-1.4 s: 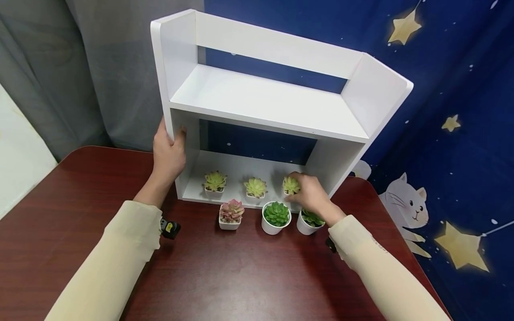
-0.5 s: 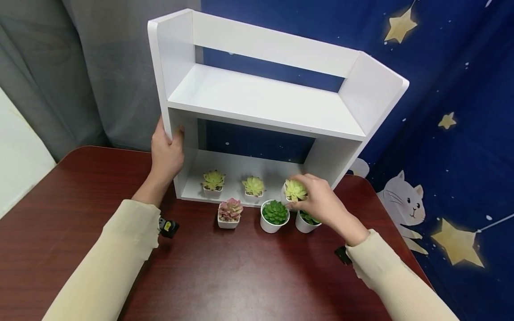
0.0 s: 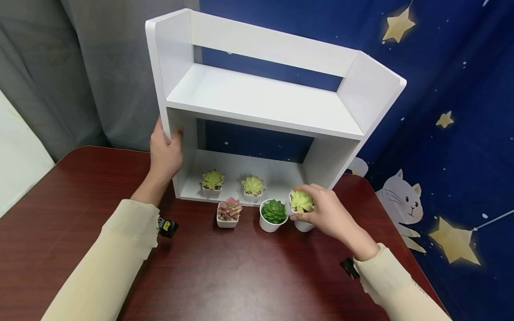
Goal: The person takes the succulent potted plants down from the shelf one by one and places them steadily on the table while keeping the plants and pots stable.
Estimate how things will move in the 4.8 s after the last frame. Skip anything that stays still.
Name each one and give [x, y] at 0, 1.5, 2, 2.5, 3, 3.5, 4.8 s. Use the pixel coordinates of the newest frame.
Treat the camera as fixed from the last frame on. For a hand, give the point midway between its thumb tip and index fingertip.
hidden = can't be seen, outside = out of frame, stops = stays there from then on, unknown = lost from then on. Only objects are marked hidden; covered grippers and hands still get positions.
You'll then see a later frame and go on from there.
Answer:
pale green succulent in square white pot: [300, 203] [307, 243] [309, 243] [310, 241] stops
right hand: [288, 206] [296, 245] [298, 244] [301, 242] [300, 240] [299, 237] [305, 235]

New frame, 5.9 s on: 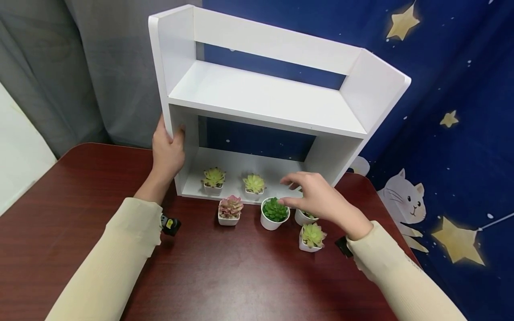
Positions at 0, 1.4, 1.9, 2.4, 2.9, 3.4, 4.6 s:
pale green succulent in square white pot: [255, 185] [252, 185] [251, 186] [251, 186] [252, 184] [254, 181] [263, 220]
right hand: [275, 194] [244, 184] [242, 186] [242, 187] [241, 185] [242, 183] [248, 222]

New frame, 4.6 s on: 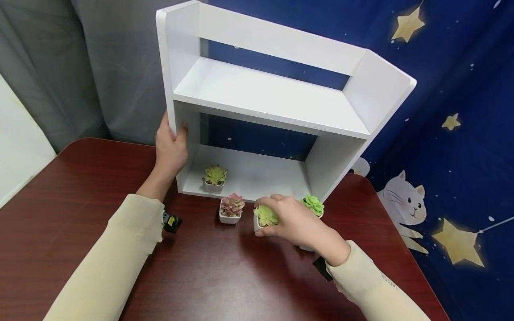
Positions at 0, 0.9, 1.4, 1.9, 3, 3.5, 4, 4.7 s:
pale green succulent in square white pot: [265, 218] [267, 241] [270, 242] [271, 241] [274, 236] stops
right hand: [250, 220] [254, 243] [259, 241] [262, 242] [266, 236] stops

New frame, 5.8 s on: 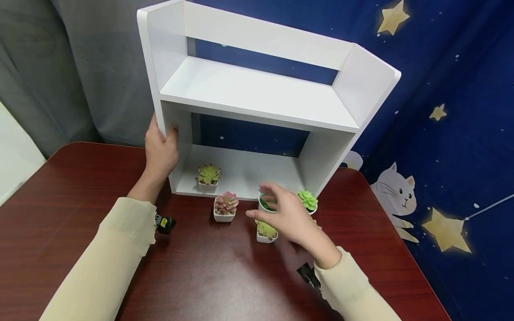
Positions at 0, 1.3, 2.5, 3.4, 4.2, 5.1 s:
right hand: [248, 200] [218, 178] [207, 186] [206, 180] [209, 178] [216, 178]

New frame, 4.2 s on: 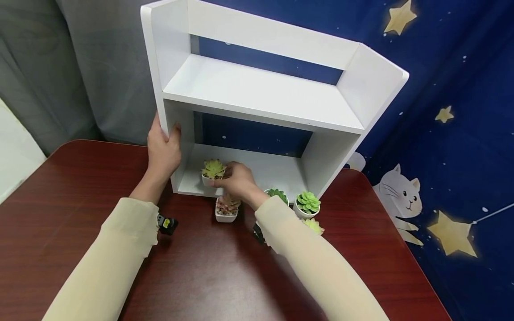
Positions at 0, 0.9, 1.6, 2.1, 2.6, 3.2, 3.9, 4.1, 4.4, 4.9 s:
pale green succulent in square white pot: [213, 173] [218, 176] [223, 211] [223, 230] [223, 233] [222, 231] [220, 224] stops
right hand: [211, 177] [218, 179] [221, 214] [221, 235] [221, 237] [221, 234] [220, 226] stops

